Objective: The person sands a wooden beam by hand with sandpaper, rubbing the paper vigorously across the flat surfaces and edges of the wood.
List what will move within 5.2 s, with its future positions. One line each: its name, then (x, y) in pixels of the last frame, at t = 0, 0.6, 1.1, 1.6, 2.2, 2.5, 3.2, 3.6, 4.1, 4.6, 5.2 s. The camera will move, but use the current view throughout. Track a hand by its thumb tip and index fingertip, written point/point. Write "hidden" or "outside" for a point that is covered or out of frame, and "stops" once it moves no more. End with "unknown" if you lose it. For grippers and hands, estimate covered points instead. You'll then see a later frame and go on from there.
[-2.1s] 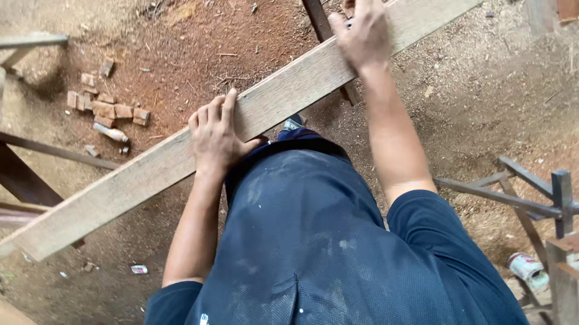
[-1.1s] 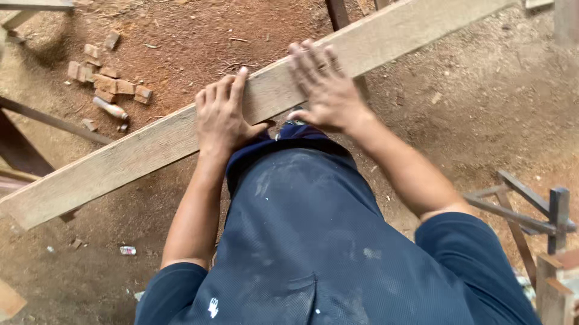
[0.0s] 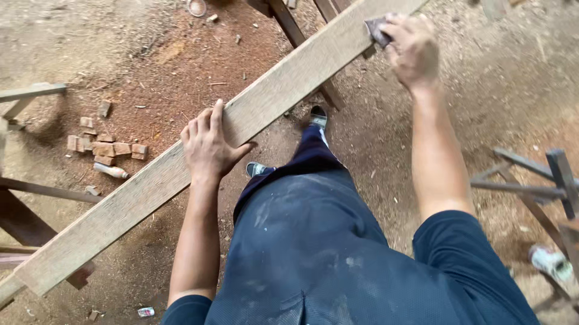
folded piece of sandpaper: (380, 31) (334, 68) (298, 97) hidden hidden hidden hidden (318, 96) (314, 85) (341, 76) (325, 81)
left hand: (256, 150)/(216, 102) (315, 117)/(273, 68) (316, 113)/(281, 73) (318, 115)/(277, 75) (310, 117)/(269, 78) (314, 121)/(275, 80) (331, 114)/(303, 61) (327, 114)/(299, 58) (317, 101)/(309, 67) (339, 87)/(336, 67) (317, 86)/(315, 75)
right hand: (386, 34)/(385, 25) (346, 63)/(366, 9) (321, 134)/(313, 73) (330, 117)/(328, 68) (360, 61)/(363, 25) (355, 59)/(373, 22) (358, 46)/(371, 33) (326, 133)/(314, 73) (325, 100)/(321, 37) (342, 10)/(351, 21) (314, 44)/(316, 38)

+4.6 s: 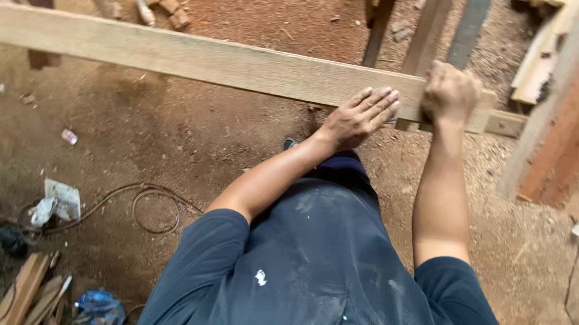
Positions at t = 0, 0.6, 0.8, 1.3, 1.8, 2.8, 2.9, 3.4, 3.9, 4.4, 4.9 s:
folded piece of sandpaper: (387, 112) (378, 101) (259, 61) (258, 42) (238, 43) (265, 75) (302, 82) (228, 65) (231, 74) (236, 71) (267, 91)
left hand: (378, 119)/(391, 101) (369, 99)/(377, 89) (269, 53)/(273, 57) (280, 50)/(280, 46) (244, 38)/(248, 43) (270, 69)/(275, 64) (297, 82)/(306, 76) (237, 62)/(244, 60) (226, 66)/(237, 68) (234, 73)/(243, 67) (258, 85)/(268, 78)
right hand: (435, 65)/(430, 80) (396, 66)/(400, 63) (398, 67)/(402, 65) (398, 64)/(403, 63) (397, 63)/(402, 61) (398, 58)/(403, 57) (396, 58)/(401, 57) (379, 64)/(403, 40) (354, 81)/(368, 45) (351, 70)/(355, 61) (379, 79)/(383, 70)

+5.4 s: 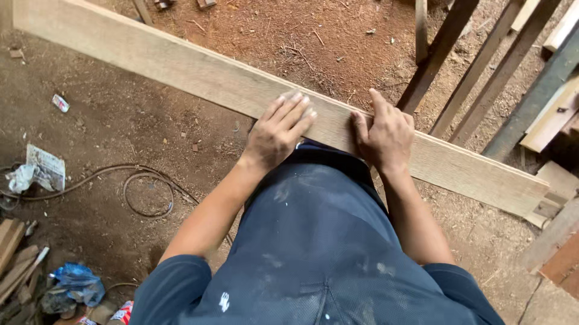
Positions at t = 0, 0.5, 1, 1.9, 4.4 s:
folded piece of sandpaper: (286, 103) (307, 109) (263, 77) (246, 89) hidden
left hand: (301, 124)/(310, 112) (311, 110)/(317, 102) (285, 76)/(285, 76) (271, 97)/(249, 89) unknown
right hand: (354, 113)/(373, 91) (360, 115)/(373, 97) (360, 123)/(373, 98) (352, 109)/(363, 87) (266, 148)/(269, 88)

